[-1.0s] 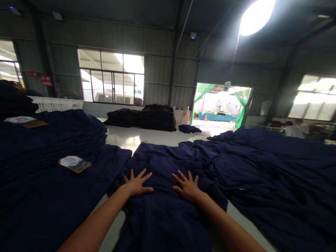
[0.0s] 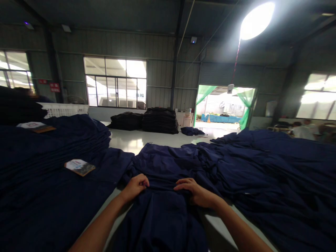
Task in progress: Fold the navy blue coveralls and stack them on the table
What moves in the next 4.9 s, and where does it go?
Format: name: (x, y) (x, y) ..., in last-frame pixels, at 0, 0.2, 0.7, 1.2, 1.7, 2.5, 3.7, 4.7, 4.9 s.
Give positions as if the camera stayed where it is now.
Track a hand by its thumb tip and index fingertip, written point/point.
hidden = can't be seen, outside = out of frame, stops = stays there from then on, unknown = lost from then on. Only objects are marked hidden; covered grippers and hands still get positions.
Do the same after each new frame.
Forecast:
navy blue coveralls with hang tag: (165, 196) (164, 199) (165, 196) (166, 185) (166, 185) (168, 184) (169, 184) stops
left hand: (145, 187)/(150, 186) (130, 203)/(148, 201) (141, 204)/(143, 206) (148, 184)/(151, 171) (138, 181)/(144, 171) (146, 189)/(157, 169) (145, 181)/(150, 178) (143, 187)/(151, 187) (142, 183)/(148, 190)
right hand: (191, 201)/(175, 189) (197, 230)/(173, 211) (182, 220)/(183, 220) (184, 173)/(181, 166) (189, 194)/(183, 185) (179, 186)/(180, 187) (194, 183)/(190, 178) (190, 186)/(191, 185) (193, 177)/(191, 175)

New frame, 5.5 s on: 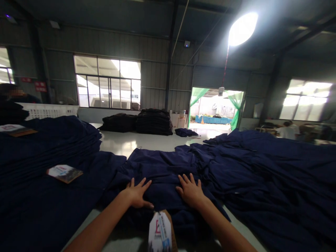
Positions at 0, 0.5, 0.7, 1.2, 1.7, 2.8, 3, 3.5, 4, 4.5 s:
navy blue coveralls with hang tag: (164, 189) (162, 188) (160, 188) (160, 198) (159, 191) (160, 185) (159, 185) (159, 193) (159, 191) (161, 187)
left hand: (153, 208)/(154, 181) (149, 202)/(155, 182) (148, 198)/(148, 181) (145, 216)/(146, 202) (148, 189)/(146, 178) (153, 169)/(147, 171) (147, 162)/(147, 163) (139, 173)/(140, 166) (141, 164)/(144, 162) (135, 159)/(142, 153)
right hand: (177, 186)/(177, 175) (169, 193)/(168, 184) (169, 190)/(170, 179) (169, 201)/(171, 193) (168, 188)/(169, 178) (171, 166)/(174, 169) (174, 161)/(170, 161) (175, 168)/(173, 169) (177, 162)/(171, 160) (191, 166)/(185, 159)

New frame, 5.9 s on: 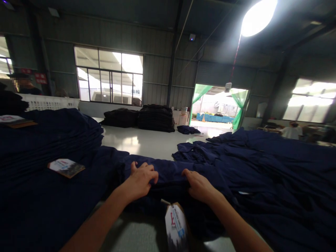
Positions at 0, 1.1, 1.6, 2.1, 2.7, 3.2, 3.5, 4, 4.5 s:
navy blue coveralls with hang tag: (171, 189) (168, 188) (168, 189) (166, 192) (164, 182) (167, 168) (168, 171) (148, 199) (147, 203)
left hand: (145, 185)/(155, 184) (155, 188)/(157, 189) (144, 204)/(154, 197) (125, 227)/(145, 195) (134, 181)/(143, 173) (135, 161)/(143, 153) (140, 141)/(143, 138) (126, 172)/(120, 175) (123, 175)/(128, 172)
right hand: (192, 187)/(181, 178) (163, 204)/(168, 195) (171, 208)/(166, 203) (187, 229)/(176, 207) (185, 199)/(181, 192) (200, 161)/(193, 154) (217, 148)/(204, 141) unknown

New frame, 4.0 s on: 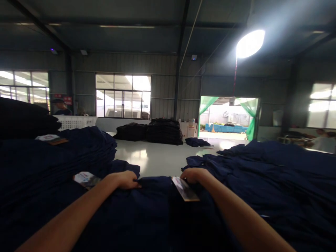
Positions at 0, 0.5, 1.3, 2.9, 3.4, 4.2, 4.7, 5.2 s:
navy blue coveralls with hang tag: (160, 213) (158, 219) (149, 230) (63, 223) (59, 229) (60, 223) (65, 220) (73, 216)
left hand: (140, 185)/(134, 187) (136, 188)/(140, 185) (119, 215)/(126, 193) outside/(29, 215) outside/(10, 208) (56, 233)/(54, 206) (55, 238)/(53, 215) (55, 240)/(53, 217)

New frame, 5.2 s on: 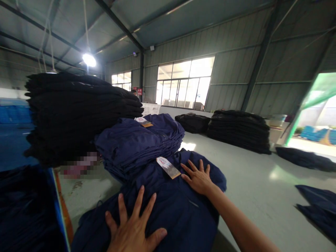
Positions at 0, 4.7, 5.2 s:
navy blue coveralls with hang tag: (165, 203) outside outside
stack of folded navy coveralls: (140, 143) (231, 169) (269, 175)
right hand: (181, 174)/(181, 165) (219, 197)/(229, 204) (249, 190)/(242, 175)

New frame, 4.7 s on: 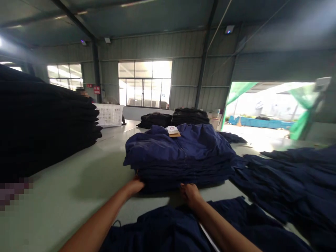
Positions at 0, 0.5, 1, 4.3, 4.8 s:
navy blue coveralls with hang tag: (176, 231) (176, 231) (176, 231) outside (195, 240)
stack of folded navy coveralls: (178, 157) (197, 155) (198, 155) (205, 156) (205, 156)
right hand: (176, 183)/(183, 186) (192, 170)/(187, 160) (228, 186)/(214, 157) outside outside

